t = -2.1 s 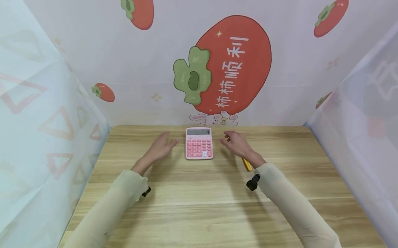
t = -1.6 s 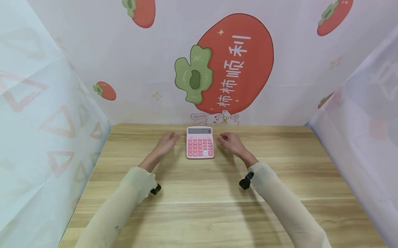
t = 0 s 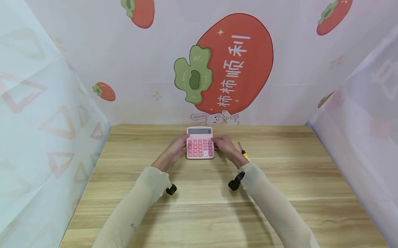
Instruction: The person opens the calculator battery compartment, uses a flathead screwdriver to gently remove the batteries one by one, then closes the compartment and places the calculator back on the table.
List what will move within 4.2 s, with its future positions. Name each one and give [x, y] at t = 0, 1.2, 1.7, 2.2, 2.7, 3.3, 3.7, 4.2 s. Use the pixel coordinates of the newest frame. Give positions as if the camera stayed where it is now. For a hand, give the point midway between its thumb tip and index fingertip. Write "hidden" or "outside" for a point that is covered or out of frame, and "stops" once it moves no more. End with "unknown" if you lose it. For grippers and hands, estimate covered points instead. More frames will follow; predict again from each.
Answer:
left hand: [186, 135] [187, 135] [187, 135] [192, 132] [196, 133] stops
right hand: [208, 140] [210, 138] [208, 137] [208, 137] [205, 136] [203, 134] [201, 133] [198, 134]

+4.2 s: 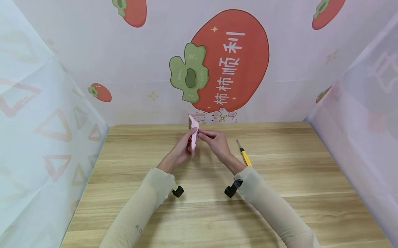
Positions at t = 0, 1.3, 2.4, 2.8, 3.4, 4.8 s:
pink calculator: [194, 135] [190, 139] [196, 143] [197, 144] [198, 146] [200, 149]
left hand: [194, 132] [193, 133] [193, 141] [193, 141] [194, 141] [195, 145]
right hand: [195, 132] [191, 136] [197, 137] [197, 137] [196, 138] [194, 141]

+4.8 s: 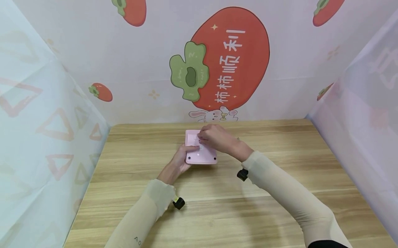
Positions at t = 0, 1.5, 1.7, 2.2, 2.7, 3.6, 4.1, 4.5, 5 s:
small pink battery cover: [198, 135] [198, 138] [198, 138] [198, 138] [197, 138] [197, 136] [197, 134] [200, 132] [212, 130]
right hand: [195, 140] [202, 143] [202, 143] [201, 142] [201, 142] [195, 138] [197, 136] [199, 135] [208, 132]

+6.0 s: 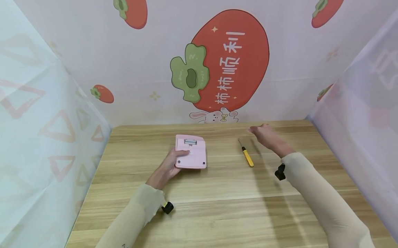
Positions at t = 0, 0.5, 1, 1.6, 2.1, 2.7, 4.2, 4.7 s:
pink calculator: [191, 152] [189, 152] [189, 154] [189, 156] [189, 158] stops
small pink battery cover: [250, 130] [263, 133] [265, 136] [263, 137] [262, 138] [262, 138] [266, 139] [266, 139]
left hand: [185, 148] [184, 148] [184, 150] [185, 152] [185, 153] [185, 154] stops
right hand: [247, 132] [261, 134] [263, 137] [263, 138] [262, 142] [260, 139] [243, 145] [242, 150]

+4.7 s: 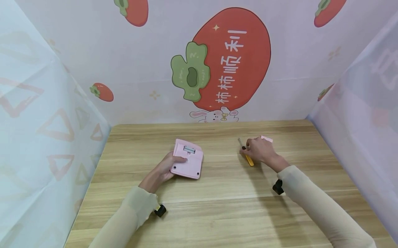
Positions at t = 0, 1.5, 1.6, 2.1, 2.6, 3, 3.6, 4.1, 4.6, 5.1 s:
yellow-handled screwdriver: [246, 152] [246, 145] [246, 144] [245, 142] [243, 143] [242, 143] [236, 144] [232, 147] [228, 149] [223, 150]
right hand: [242, 150] [244, 146] [244, 146] [243, 142] [240, 143] [238, 144] [231, 145] [228, 148] [224, 150] [218, 152]

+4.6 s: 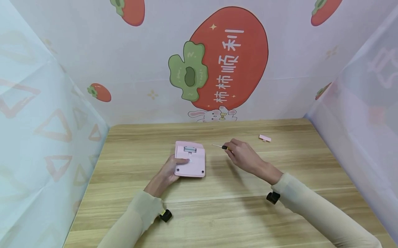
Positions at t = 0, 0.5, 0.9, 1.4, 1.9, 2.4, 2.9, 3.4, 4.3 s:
yellow-handled screwdriver: [226, 148] [221, 149] [218, 151] [213, 154] [210, 157] [208, 158] stops
right hand: [222, 150] [217, 151] [213, 154] [209, 156] [205, 160] [203, 160] stops

